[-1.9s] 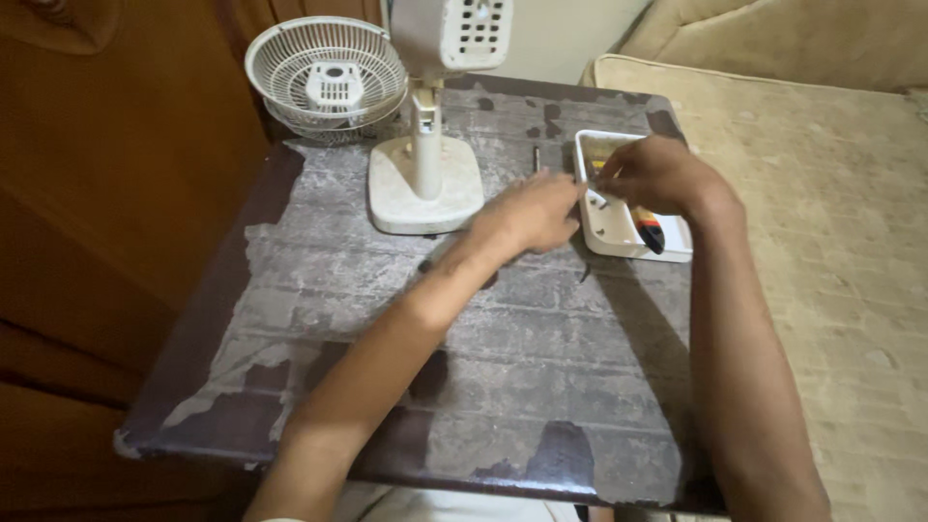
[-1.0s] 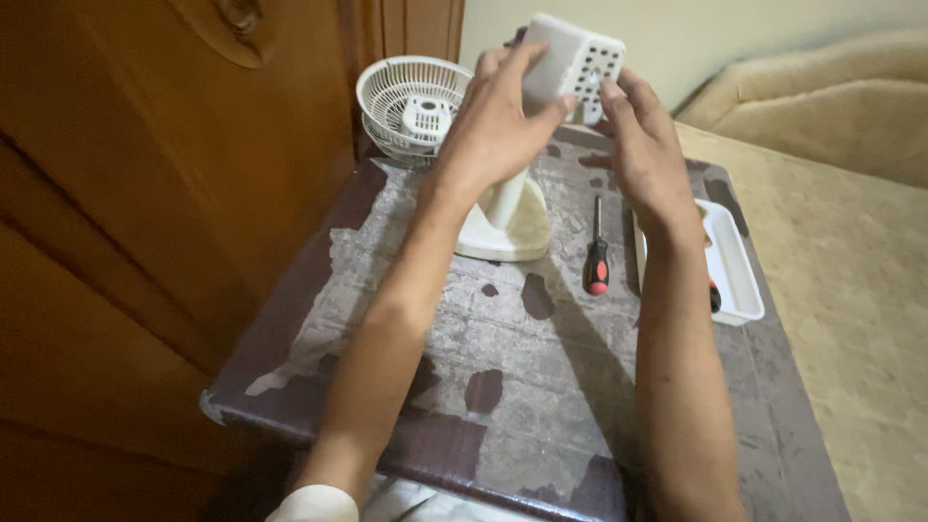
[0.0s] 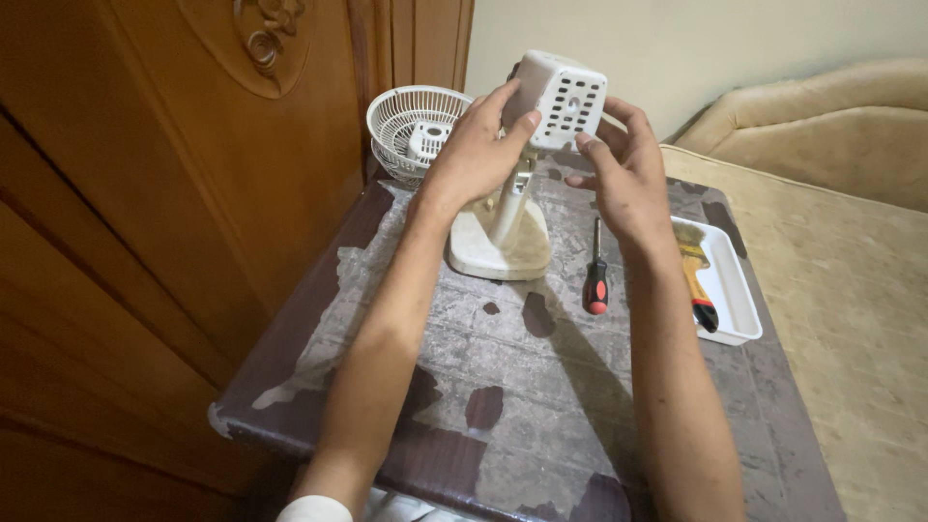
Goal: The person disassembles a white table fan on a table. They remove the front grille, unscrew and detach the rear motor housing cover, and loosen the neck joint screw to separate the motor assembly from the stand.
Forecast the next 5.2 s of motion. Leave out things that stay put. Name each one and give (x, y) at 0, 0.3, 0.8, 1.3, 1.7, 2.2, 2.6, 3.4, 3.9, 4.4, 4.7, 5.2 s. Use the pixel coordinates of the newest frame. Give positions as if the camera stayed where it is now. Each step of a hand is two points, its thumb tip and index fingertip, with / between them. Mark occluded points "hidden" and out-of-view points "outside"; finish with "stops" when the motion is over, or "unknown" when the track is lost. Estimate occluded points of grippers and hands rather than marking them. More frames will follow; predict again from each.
white vented motor cover: (560, 101) (557, 103) (566, 97) (575, 89) (586, 77) (604, 58) (610, 56) (654, 88) (645, 129) (616, 165) (609, 177) (612, 189)
left hand: (536, 114)/(510, 78) (533, 115)/(510, 79) (540, 110)/(516, 75) (541, 103)/(520, 68) (545, 92)/(531, 54) (561, 84)/(546, 36) (566, 82)/(554, 33) (614, 136)/(604, 66) (615, 165)/(596, 104) (594, 191)/(582, 144) (591, 197)/(578, 156) (589, 205)/(582, 174)
right hand: (584, 139)/(597, 100) (583, 138)/(597, 100) (590, 133)/(609, 93) (597, 127)/(622, 79) (606, 124)/(640, 65) (602, 115)/(667, 44) (607, 110)/(671, 41) (645, 112)/(686, 78) (639, 134)/(669, 116) (645, 145)/(648, 151) (639, 159)/(635, 168) (636, 166)/(637, 184)

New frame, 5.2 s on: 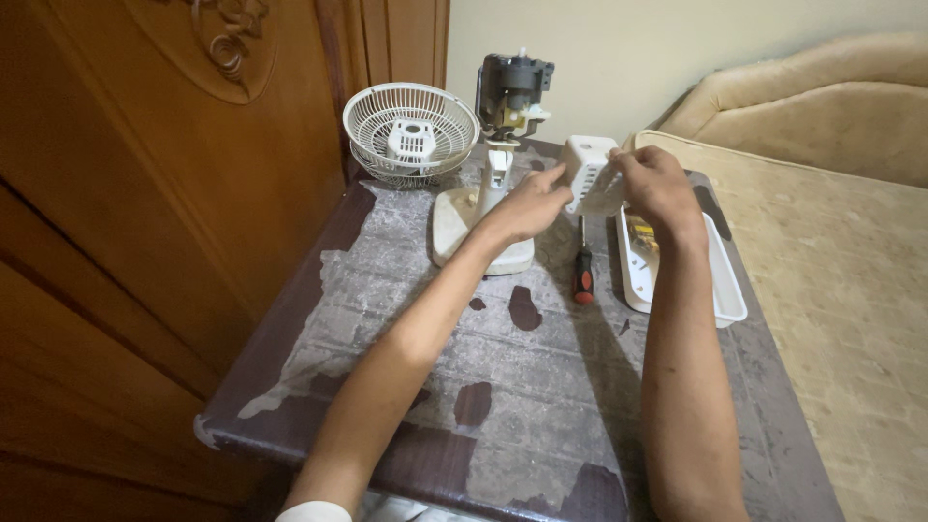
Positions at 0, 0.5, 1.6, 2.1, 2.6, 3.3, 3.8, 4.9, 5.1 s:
white vented motor cover: (593, 174) (582, 180) (565, 192) (557, 180) (551, 167) (552, 160) (549, 156) (556, 161) (556, 161)
left hand: (568, 192)/(562, 160) (562, 198)/(566, 186) (556, 213)/(565, 204) (548, 212)/(552, 193) (546, 201)/(554, 188) (547, 194)/(554, 185) (552, 186)/(560, 180) (490, 146)/(493, 158) (496, 120)/(492, 141)
right hand: (614, 149)/(616, 167) (596, 188)/(604, 156) (569, 211)/(585, 183) (563, 204)/(562, 207) (546, 197)/(544, 180) (543, 189)/(572, 178) (544, 189)/(555, 166) (579, 224)/(594, 235) (577, 230)/(593, 243)

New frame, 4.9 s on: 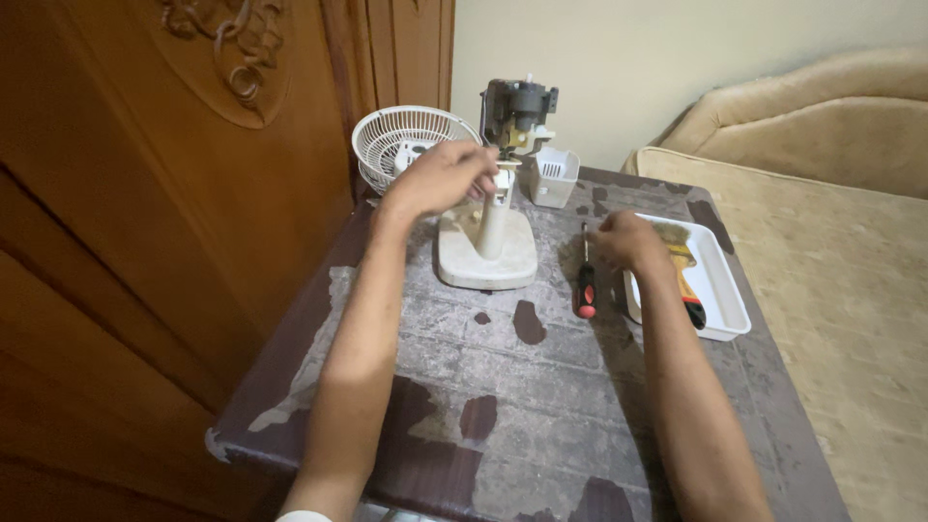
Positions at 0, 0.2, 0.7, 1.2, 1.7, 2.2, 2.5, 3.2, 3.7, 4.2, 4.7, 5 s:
white fan stand with motor: (499, 190) (499, 190) (499, 190) (499, 190) (503, 186) (509, 195) (514, 194) (519, 192) (505, 186) (497, 183) stops
red and black screwdriver: (586, 271) (586, 271) (586, 271) (587, 268) (592, 268) (591, 269) (601, 256) (616, 228) (614, 224) (579, 222) (573, 220) (570, 221)
left hand: (494, 161)/(497, 173) (499, 137)/(496, 157) (525, 183)/(501, 161) (528, 156)/(525, 70) (531, 142)/(532, 67) (518, 122)/(498, 53) (517, 121)/(491, 56) (518, 121)/(487, 58) (498, 117)/(461, 57) (487, 113)/(450, 58) stops
right hand: (584, 236)/(599, 246) (581, 242)/(597, 255) (578, 261)/(602, 274) (572, 269)/(597, 272) (574, 273)/(601, 276) (574, 269)/(597, 271) (588, 242)/(599, 262) (601, 238)/(600, 231) (600, 234)/(593, 226) (562, 232)/(563, 221) stops

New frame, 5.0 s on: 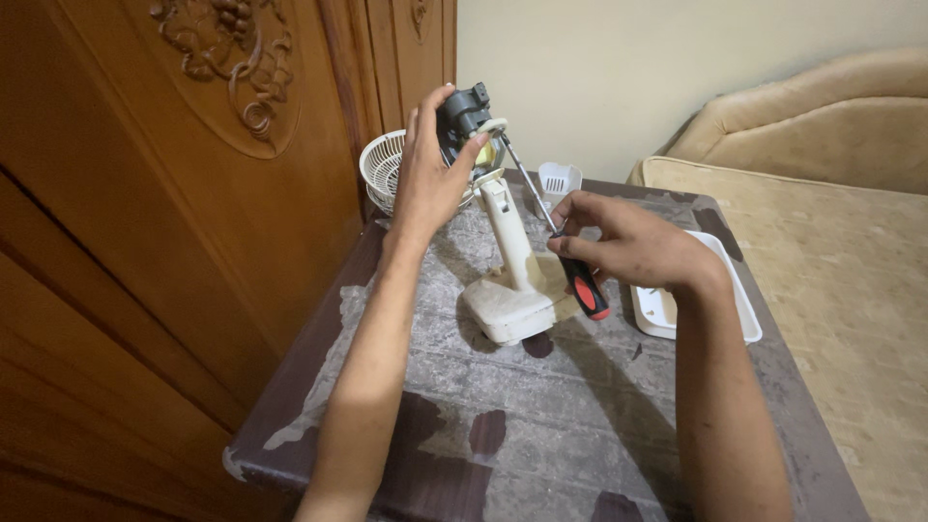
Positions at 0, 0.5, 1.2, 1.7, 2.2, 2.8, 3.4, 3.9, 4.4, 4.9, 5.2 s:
red and black screwdriver: (558, 238) (549, 234) (533, 225) (538, 220) (540, 206) (541, 210) (543, 209) (535, 223) (542, 214) stops
left hand: (484, 137)/(448, 87) (478, 138)/(449, 87) (457, 134)/(425, 90) (457, 134)/(426, 89) (457, 132)/(425, 89) (458, 134)/(424, 93) (465, 134)/(431, 90) (471, 137)/(436, 92) stops
right hand: (556, 246)/(555, 233) (555, 235)/(544, 234) (534, 223)/(521, 234) (524, 242)/(539, 226) (528, 221)/(539, 217) (516, 213)/(533, 197) (531, 205)/(533, 195) (533, 203)/(515, 218) (526, 202)/(513, 191) (525, 200)/(507, 196) (526, 203)/(513, 181)

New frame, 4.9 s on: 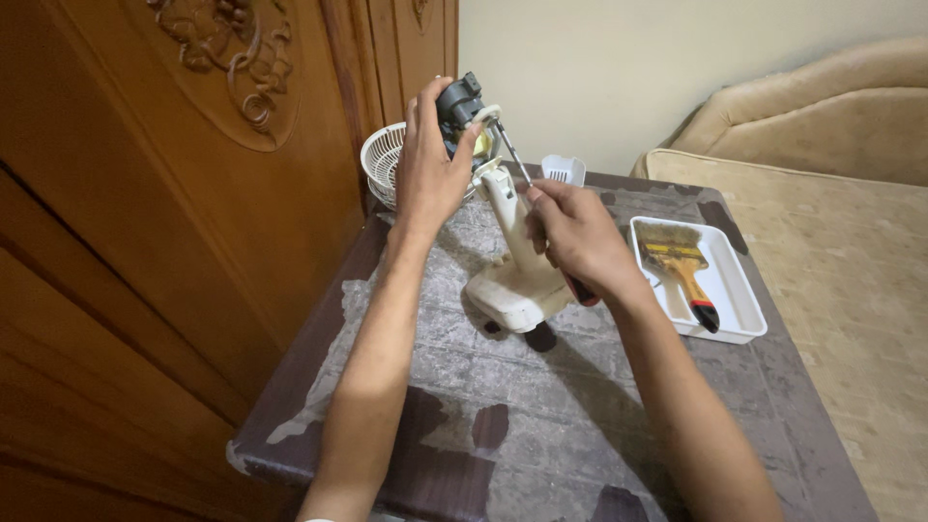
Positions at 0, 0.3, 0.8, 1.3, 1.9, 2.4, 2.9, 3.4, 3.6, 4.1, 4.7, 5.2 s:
red and black screwdriver: (544, 207) (544, 206) (553, 192) (544, 210) (545, 207) (552, 194) (559, 195) (554, 202) (558, 204) (563, 205) (548, 205) (554, 197)
left hand: (476, 128)/(444, 80) (476, 128)/(444, 80) (477, 129)/(447, 82) (466, 129)/(435, 82) (462, 123)/(428, 77) (457, 124)/(426, 83) (457, 125)/(425, 84) (466, 126)/(433, 84) (466, 124)/(432, 84) (469, 126)/(435, 81) (474, 126)/(440, 79) (481, 130)/(448, 82)
right hand: (530, 191)/(511, 187) (531, 194)/(517, 171) (550, 198)/(536, 154) (525, 222)/(524, 167) (530, 223)/(515, 154) (542, 218)/(536, 172) (545, 217)/(541, 166) (550, 214)/(538, 186) (540, 222)/(545, 181) (538, 214)/(547, 192) (537, 199)/(548, 210) (543, 191)/(542, 208)

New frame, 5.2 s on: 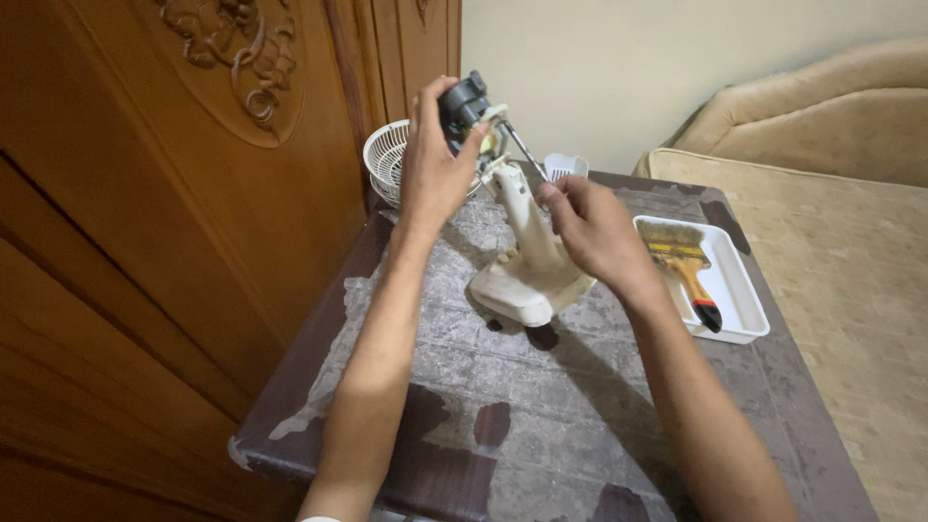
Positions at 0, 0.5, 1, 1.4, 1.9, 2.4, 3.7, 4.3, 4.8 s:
white fan stand with motor: (515, 188) (518, 189) (519, 190) (522, 192) (523, 193) (527, 194) (521, 193) (529, 197) (533, 197)
red and black screwdriver: (557, 196) (567, 196) (561, 194) (561, 195) (561, 188) (562, 194) (585, 216) (593, 230) (621, 269)
left hand: (484, 129)/(451, 80) (489, 128)/(456, 79) (491, 130)/(458, 80) (497, 132)/(461, 79) (500, 133)/(466, 80) (503, 134)/(472, 79) (498, 133)/(464, 80) (510, 139)/(479, 84) (515, 137)/(484, 82)
right hand: (546, 190)/(545, 207) (554, 190)/(561, 189) (550, 186)/(555, 188) (546, 184)/(554, 190) (553, 179)/(559, 192) (545, 181)/(558, 183) (563, 177)/(574, 184) (569, 185)/(579, 190) (600, 225)/(612, 226)

